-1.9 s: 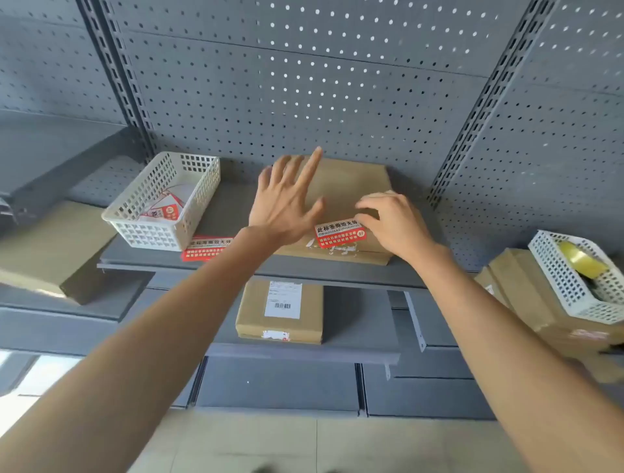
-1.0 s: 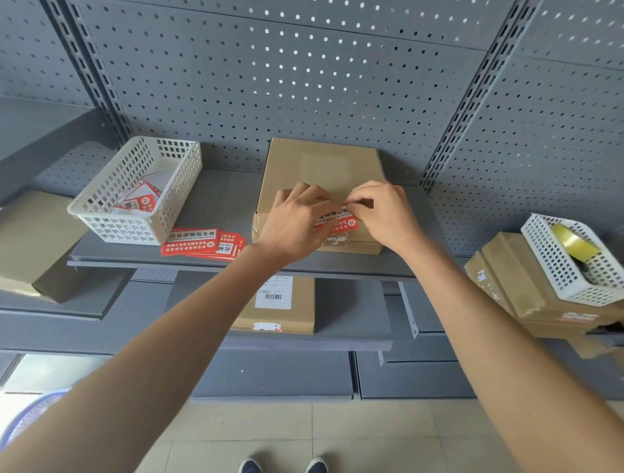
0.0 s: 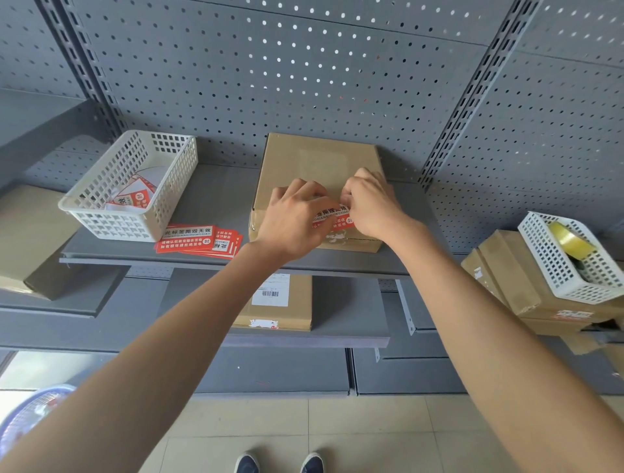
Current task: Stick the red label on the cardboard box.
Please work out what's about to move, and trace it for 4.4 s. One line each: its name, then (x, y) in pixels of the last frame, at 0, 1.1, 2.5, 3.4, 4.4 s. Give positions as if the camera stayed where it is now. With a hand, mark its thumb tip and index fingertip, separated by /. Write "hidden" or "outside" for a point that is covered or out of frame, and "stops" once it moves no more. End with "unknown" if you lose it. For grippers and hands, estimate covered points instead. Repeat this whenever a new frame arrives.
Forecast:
left hand: (330, 216)/(333, 209) (336, 196)/(341, 201) (339, 197)/(338, 202) (338, 195)/(337, 194) (324, 204)/(321, 205)
right hand: (351, 198)/(345, 204) (347, 203)/(343, 204) (351, 204)/(349, 211) (350, 208)/(353, 218) (343, 204)/(340, 205)

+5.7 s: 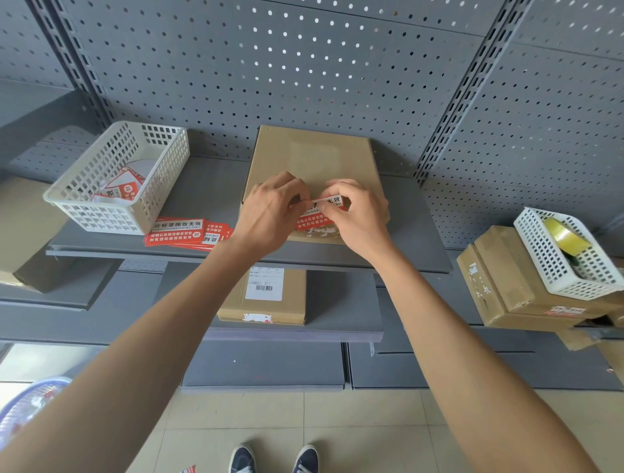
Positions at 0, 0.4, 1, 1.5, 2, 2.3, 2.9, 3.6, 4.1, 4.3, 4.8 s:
left hand: (307, 201)/(304, 201) (292, 208)/(290, 205) (289, 211)/(291, 208) (293, 217)/(290, 211) (294, 215)/(291, 212) (305, 218)/(299, 206) (302, 215)/(300, 211) (303, 216)/(302, 212) (303, 216)/(300, 211) (312, 209)/(308, 198) (321, 207)/(320, 199)
right hand: (321, 200)/(321, 199) (321, 201)/(322, 201) (300, 211)/(300, 205) (301, 211)/(302, 211) (322, 215)/(319, 203) (323, 215)/(320, 213) (325, 219)/(323, 206) (338, 214)/(334, 215) (346, 221)/(348, 216) (346, 217)/(349, 219) (344, 220)/(350, 210)

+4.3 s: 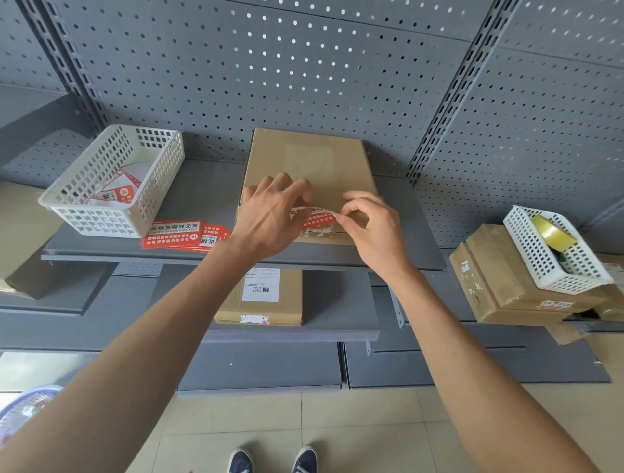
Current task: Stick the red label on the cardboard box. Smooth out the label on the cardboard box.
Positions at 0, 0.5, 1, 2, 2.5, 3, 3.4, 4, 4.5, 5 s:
red and white label: (317, 217) (322, 218) (318, 215) (316, 219) (325, 201) (334, 196) (332, 195) (328, 207) (323, 226) (328, 188)
flat brown cardboard box: (308, 184) (308, 184) (308, 184) (308, 184) (308, 184) (308, 184) (308, 184) (308, 184) (310, 187) (317, 168)
left hand: (308, 210)/(305, 198) (317, 207)/(316, 200) (315, 206)/(315, 189) (295, 209)/(294, 209) (300, 195)/(293, 184) (313, 197)/(306, 205) (313, 194)/(308, 204) (307, 200)/(301, 207) (304, 221)/(299, 225) (304, 185)/(303, 192)
right hand: (342, 217)/(345, 219) (340, 220)/(346, 210) (336, 219)/(342, 225) (339, 219)/(344, 226) (351, 206)/(351, 215) (363, 193)/(356, 194) (363, 197)/(358, 197) (352, 207)/(351, 209) (344, 226)/(342, 229) (351, 187)/(351, 193)

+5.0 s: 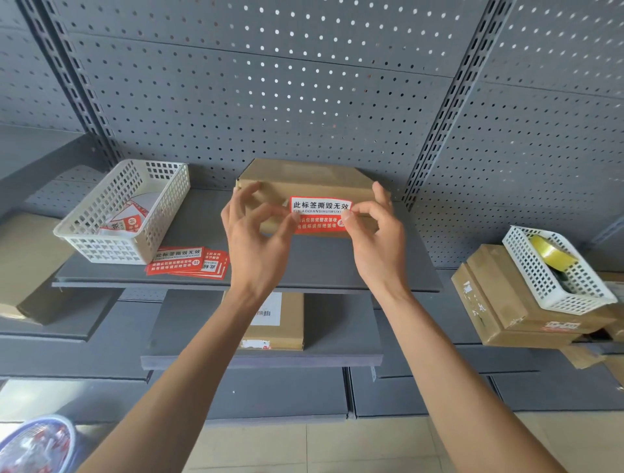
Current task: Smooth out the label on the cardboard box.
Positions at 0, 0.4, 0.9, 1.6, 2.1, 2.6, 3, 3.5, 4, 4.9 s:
red and white label: (321, 216) (315, 199) (310, 194) stops
flat brown cardboard box: (312, 196) (314, 188) stops
left hand: (298, 213)/(296, 220) (290, 195)/(289, 208) (289, 188)/(286, 202) (287, 187)/(283, 199) (288, 189)/(279, 196) (304, 173)/(281, 190) (300, 172)/(283, 188) (290, 173)/(282, 186) (305, 170)/(279, 180) (282, 171)/(275, 172)
right hand: (343, 213)/(342, 219) (337, 199)/(336, 206) (333, 196)/(334, 203) (331, 193)/(334, 200) (334, 189)/(343, 190) (313, 173)/(355, 161) (316, 172)/(354, 162) (330, 173)/(355, 164) (322, 168)/(352, 163) (343, 172)/(355, 163)

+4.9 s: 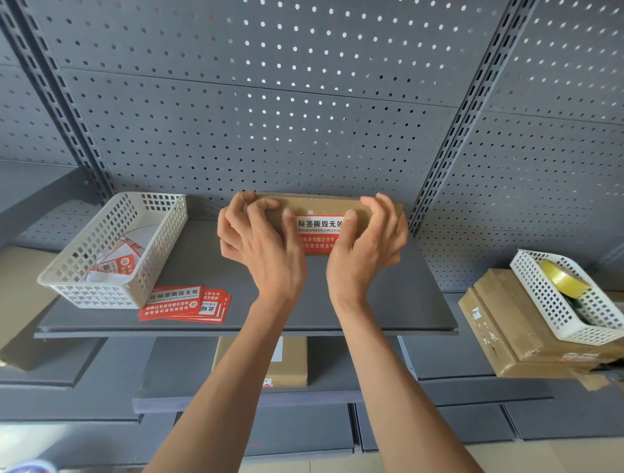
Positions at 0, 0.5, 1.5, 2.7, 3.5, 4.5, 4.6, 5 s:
left hand: (286, 210)/(279, 211) (305, 219)/(281, 210) (316, 225)/(284, 207) (316, 235)/(292, 209) (292, 239)/(284, 205) (294, 245)/(285, 204) (290, 247)/(285, 205) (292, 232)/(288, 210)
right hand: (351, 210)/(363, 199) (329, 217)/(361, 201) (322, 220)/(359, 200) (320, 226)/(358, 201) (345, 232)/(363, 202) (336, 239)/(364, 201) (339, 239)/(365, 202) (345, 230)/(361, 205)

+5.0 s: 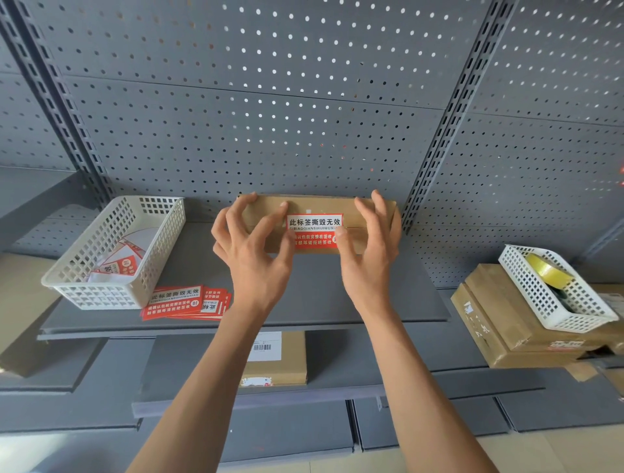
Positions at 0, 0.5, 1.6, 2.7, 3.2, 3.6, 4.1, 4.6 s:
left hand: (291, 229)/(287, 208) (310, 208)/(288, 216) (287, 234)/(285, 213) (313, 248)/(288, 217) (293, 250)/(285, 210) (311, 232)/(292, 212) (296, 220)/(294, 213) (295, 217)/(288, 215)
right hand: (342, 226)/(356, 202) (318, 208)/(351, 205) (341, 228)/(354, 205) (318, 243)/(356, 205) (339, 247)/(355, 207) (325, 222)/(364, 197) (336, 218)/(361, 197) (327, 215)/(354, 206)

